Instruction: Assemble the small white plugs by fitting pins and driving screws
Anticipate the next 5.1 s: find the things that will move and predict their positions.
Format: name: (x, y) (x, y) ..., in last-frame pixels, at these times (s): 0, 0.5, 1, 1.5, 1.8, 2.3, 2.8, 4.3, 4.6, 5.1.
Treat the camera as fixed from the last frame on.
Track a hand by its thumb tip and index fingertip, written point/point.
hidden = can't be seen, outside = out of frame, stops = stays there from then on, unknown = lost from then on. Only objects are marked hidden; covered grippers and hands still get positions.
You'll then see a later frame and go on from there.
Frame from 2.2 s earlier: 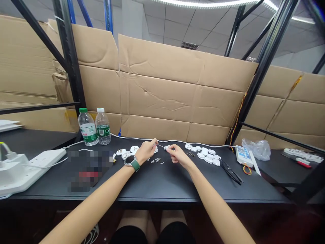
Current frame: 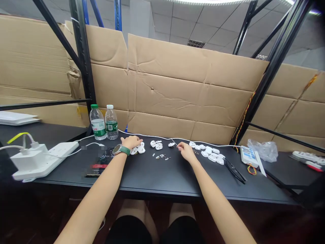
small white plug: (141, 144) (143, 142) (151, 138) (168, 144) (167, 145) (168, 145) (168, 146) (166, 150) stops
left hand: (142, 142)/(139, 144) (143, 145)/(142, 143) (153, 140)/(152, 139) (168, 147)/(171, 147) (168, 147)/(170, 145) (166, 144)/(169, 144) (170, 144)/(170, 141) (169, 152)/(171, 147) stops
right hand: (179, 148)/(177, 149) (180, 146)/(180, 147) (176, 147)/(177, 147) (170, 146)/(170, 146) (171, 147)/(170, 146) (170, 149)/(171, 145) (168, 150)/(170, 147) (171, 147)/(171, 148) (172, 145)/(171, 146) (172, 146)/(172, 144)

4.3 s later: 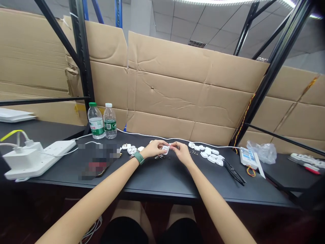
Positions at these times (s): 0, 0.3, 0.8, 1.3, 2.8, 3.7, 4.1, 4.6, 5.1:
small red-handled screwdriver: (175, 146) (175, 145) (176, 145) (175, 147) (174, 147) (178, 142) (180, 139) (180, 140) (180, 142)
right hand: (171, 146)/(170, 148) (171, 144)/(171, 146) (171, 146)/(171, 144) (169, 149)/(169, 149) (169, 149)/(168, 149) (176, 146)/(175, 141) (183, 139)/(181, 139) (181, 138)/(180, 141) (179, 139)/(180, 143)

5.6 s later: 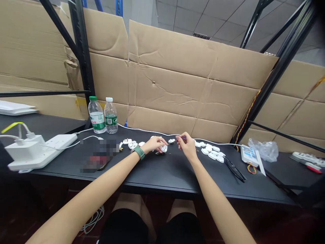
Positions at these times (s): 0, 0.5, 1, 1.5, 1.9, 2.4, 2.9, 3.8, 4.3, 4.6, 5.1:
small red-handled screwdriver: (179, 137) (179, 139) (176, 140) (174, 141) (173, 142) (173, 143) (171, 142) (176, 140) (171, 152) (172, 148) (173, 149)
small white plug: (164, 148) (163, 147) (161, 144) (161, 143) (160, 142) (160, 141) (160, 140) (157, 137) (160, 139) stops
left hand: (166, 146)/(168, 146) (165, 145)/(167, 145) (163, 141)/(166, 142) (162, 140)/(165, 141) (162, 139)/(164, 140) (162, 138)/(165, 137) (161, 137)/(164, 135) (157, 136)/(159, 134) (161, 137)/(163, 135) (164, 142)/(166, 135) (164, 141)/(164, 135)
right hand: (177, 136)/(179, 140) (176, 137)/(181, 143) (176, 138)/(176, 141) (175, 139)/(176, 144) (174, 142)/(173, 143) (174, 140)/(174, 148) (172, 143)/(170, 145) (176, 144)/(175, 144) (172, 154)/(171, 155) (173, 150)/(172, 151) (174, 151)/(172, 152)

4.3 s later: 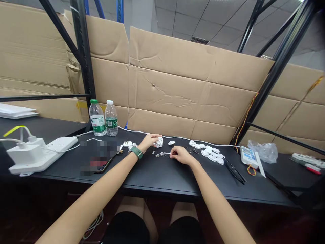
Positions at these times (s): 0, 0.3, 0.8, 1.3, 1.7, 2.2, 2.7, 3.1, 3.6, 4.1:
small red-handled screwdriver: (171, 154) (172, 150) (173, 151) (171, 154) (172, 154) (175, 146) (174, 146) (174, 147) (174, 148) (172, 148)
small white plug: (159, 141) (162, 141) (161, 141) (162, 143) (163, 145) (165, 146) (166, 149) stops
left hand: (161, 140)/(163, 137) (164, 144)/(165, 137) (164, 143)/(164, 137) (165, 146)/(166, 140) (166, 146)/(167, 141) (166, 148)/(168, 143) (167, 150)/(171, 147) (167, 150)/(172, 148) (168, 151)/(171, 150) (170, 150)/(171, 150)
right hand: (172, 156)/(171, 157) (173, 152)/(172, 153) (173, 153)/(172, 155) (173, 155)/(171, 156) (175, 155)/(173, 156) (171, 147)/(169, 147) stops

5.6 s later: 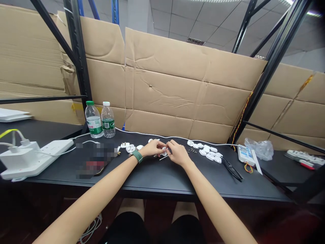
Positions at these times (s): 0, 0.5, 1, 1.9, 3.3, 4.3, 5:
small red-handled screwdriver: (167, 155) (167, 156) (167, 154) hidden (167, 154) (178, 139) (176, 140)
left hand: (168, 152)/(169, 152) (167, 152)/(169, 153) (166, 153)/(168, 153) (166, 153)/(167, 155) (168, 152)/(170, 153) (166, 146)/(165, 144) (165, 147)/(165, 146)
right hand: (167, 149)/(167, 148) (167, 149)/(168, 148) (168, 149)/(166, 149) (165, 149)/(167, 150) (167, 150)/(167, 150) (181, 135)/(180, 137) (177, 140)/(175, 140)

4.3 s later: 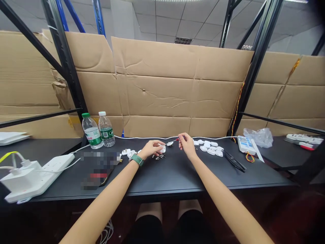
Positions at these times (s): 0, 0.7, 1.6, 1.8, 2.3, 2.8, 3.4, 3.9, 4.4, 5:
small red-handled screwdriver: (177, 139) (175, 140) (174, 140) (174, 141) (175, 140) (174, 141) (173, 141) (173, 141) (172, 142) (170, 143)
left hand: (166, 147)/(165, 145) (165, 149)/(165, 147) (165, 148)/(164, 147) (165, 148)/(165, 146) (164, 148)/(164, 146) (164, 148)/(164, 146) (164, 149)/(164, 147) (163, 149)/(164, 147) (162, 146)/(165, 145) (158, 144)/(163, 142)
right hand: (179, 135)/(179, 137) (176, 140)/(174, 140) (175, 140)/(174, 141) (174, 140)/(173, 140) (175, 140)/(174, 141) (176, 140)/(173, 141) (175, 141)/(173, 141) (175, 141)/(172, 141) (171, 141)/(174, 146) (171, 144)/(171, 146)

